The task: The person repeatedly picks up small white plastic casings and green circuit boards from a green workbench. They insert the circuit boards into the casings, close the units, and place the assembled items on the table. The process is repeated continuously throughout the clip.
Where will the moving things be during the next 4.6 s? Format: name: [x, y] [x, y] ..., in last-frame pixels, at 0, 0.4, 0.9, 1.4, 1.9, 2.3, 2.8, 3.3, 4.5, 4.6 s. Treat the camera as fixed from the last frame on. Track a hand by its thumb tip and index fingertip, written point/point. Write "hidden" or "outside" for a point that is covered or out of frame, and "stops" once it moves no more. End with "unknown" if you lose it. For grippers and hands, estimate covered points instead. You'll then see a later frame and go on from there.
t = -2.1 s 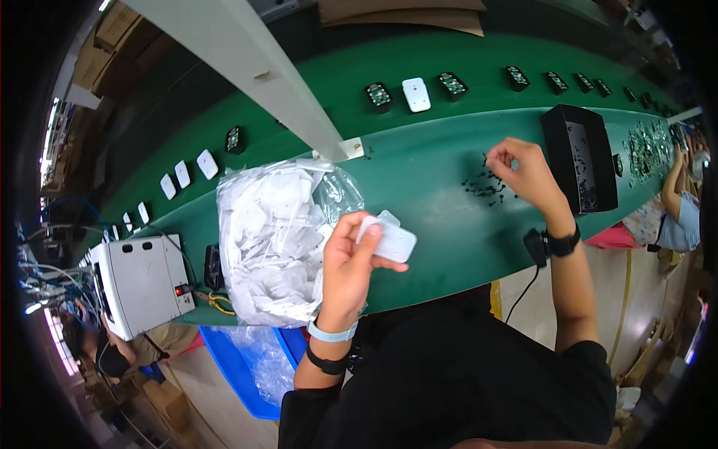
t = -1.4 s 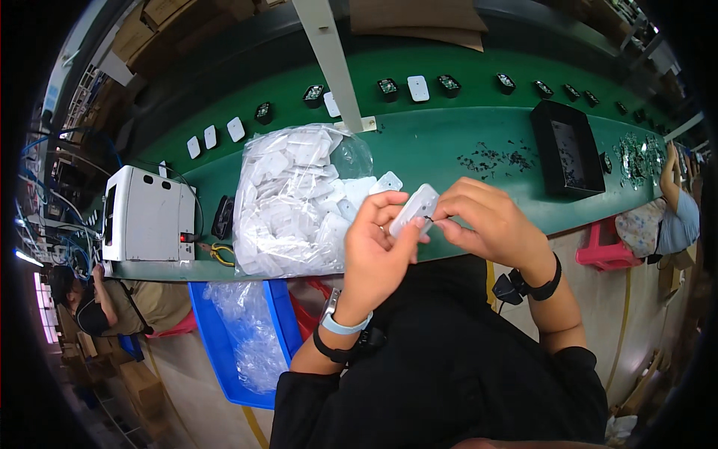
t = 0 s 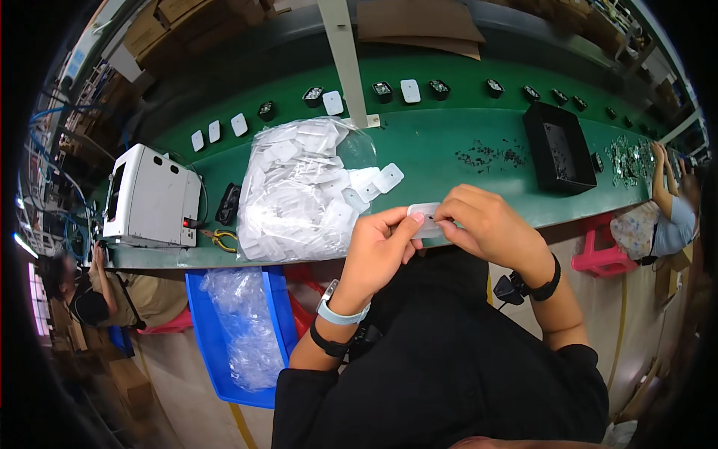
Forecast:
white plastic cover: [425, 220] [433, 202] [438, 172] [440, 158] [477, 165] [465, 160] [476, 154] [480, 145] [318, 153] [312, 152]
black casing with circuit board: [267, 110] [267, 110] [267, 110] [267, 110] [257, 123] [266, 108] [443, 155] [458, 146] [316, 149] [309, 147]
small black button: [432, 218] [438, 203] [443, 175] [446, 161] [483, 167] [468, 162] [475, 154] hidden hidden hidden
left hand: [418, 216]/[428, 222] [425, 204]/[431, 205] [434, 173]/[437, 170] [390, 166]/[401, 167] [264, 125]/[246, 123] [265, 119]/[246, 98] [451, 165]/[449, 131] [466, 161]/[469, 129] [319, 162]/[313, 142] [311, 161]/[304, 142]
right hand: [446, 227]/[447, 218] [448, 206]/[445, 189] [440, 201]/[442, 149] [443, 185]/[434, 144] [493, 177]/[471, 154] [476, 176]/[459, 146] [474, 172]/[475, 137] [480, 164]/[482, 131] [330, 152]/[321, 131] [322, 151]/[313, 133]

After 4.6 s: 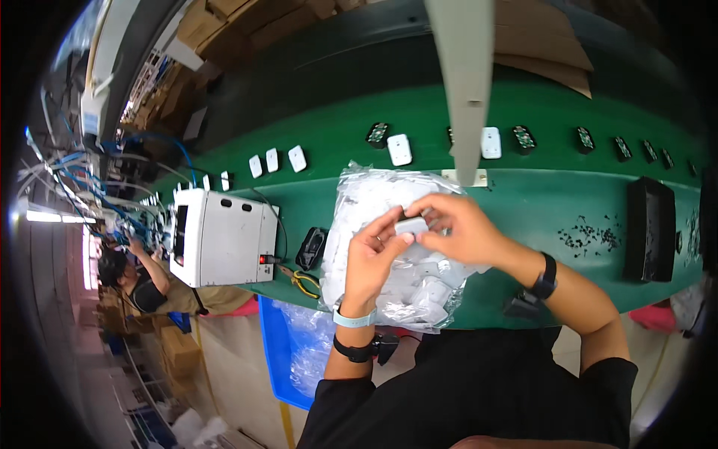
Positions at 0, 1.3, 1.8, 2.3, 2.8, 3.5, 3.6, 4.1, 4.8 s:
white plastic cover: [411, 227] [329, 146] stops
white plastic cover: [488, 254] [488, 254] [491, 253] [526, 264] [543, 271] [538, 277] [535, 275] [530, 262] [575, 261]
black casing with circuit board: [378, 135] [378, 135] [378, 135] [378, 135] [378, 135] [378, 135] [378, 135] [378, 135] [340, 142]
small black button: hidden hidden hidden [548, 267] [547, 273] [541, 281] [537, 279] [533, 262] [580, 257]
left hand: [409, 238]/[400, 207] [438, 276]/[439, 264] [485, 271]/[486, 252] [519, 283]/[524, 252] [535, 290]/[541, 243] [526, 284]/[533, 260] [524, 279]/[528, 258] [512, 256]/[505, 228] [347, 132]/[336, 137]
right hand: [423, 234]/[414, 209] [494, 300]/[489, 297] [564, 237]/[565, 235] [555, 269]/[560, 262] [553, 281]/[562, 275] [546, 285]/[554, 262] [542, 286]/[551, 261] [524, 292]/[533, 236] [591, 275]/[572, 222]

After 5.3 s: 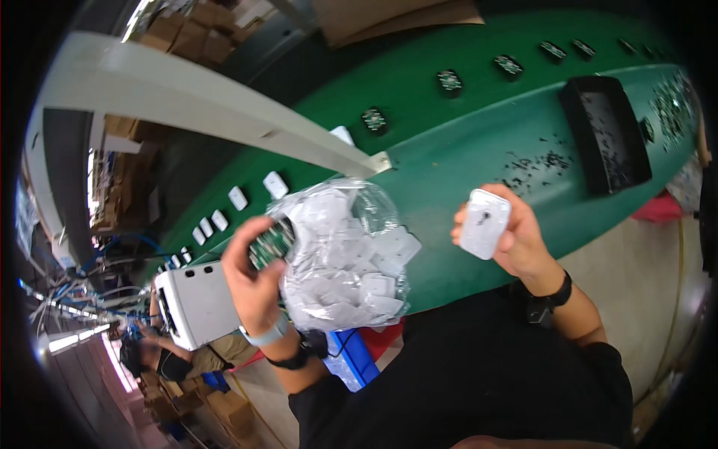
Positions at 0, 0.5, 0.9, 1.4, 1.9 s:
white plastic cover: [484, 223] [519, 241] [525, 234] [508, 227] [483, 225]
black casing with circuit board: [270, 244] [459, 246] [477, 236] [472, 226] [460, 206]
small black button: [487, 217] [505, 234] [494, 230] [482, 225] [471, 222]
left hand: [284, 257]/[265, 218] [465, 272]/[452, 218] [479, 261]/[471, 212] [476, 248]/[467, 200] [460, 234]/[443, 190]
right hand: [510, 243]/[474, 188] [513, 266]/[497, 209] [497, 269]/[499, 207] [488, 259]/[494, 213] [480, 238]/[483, 190]

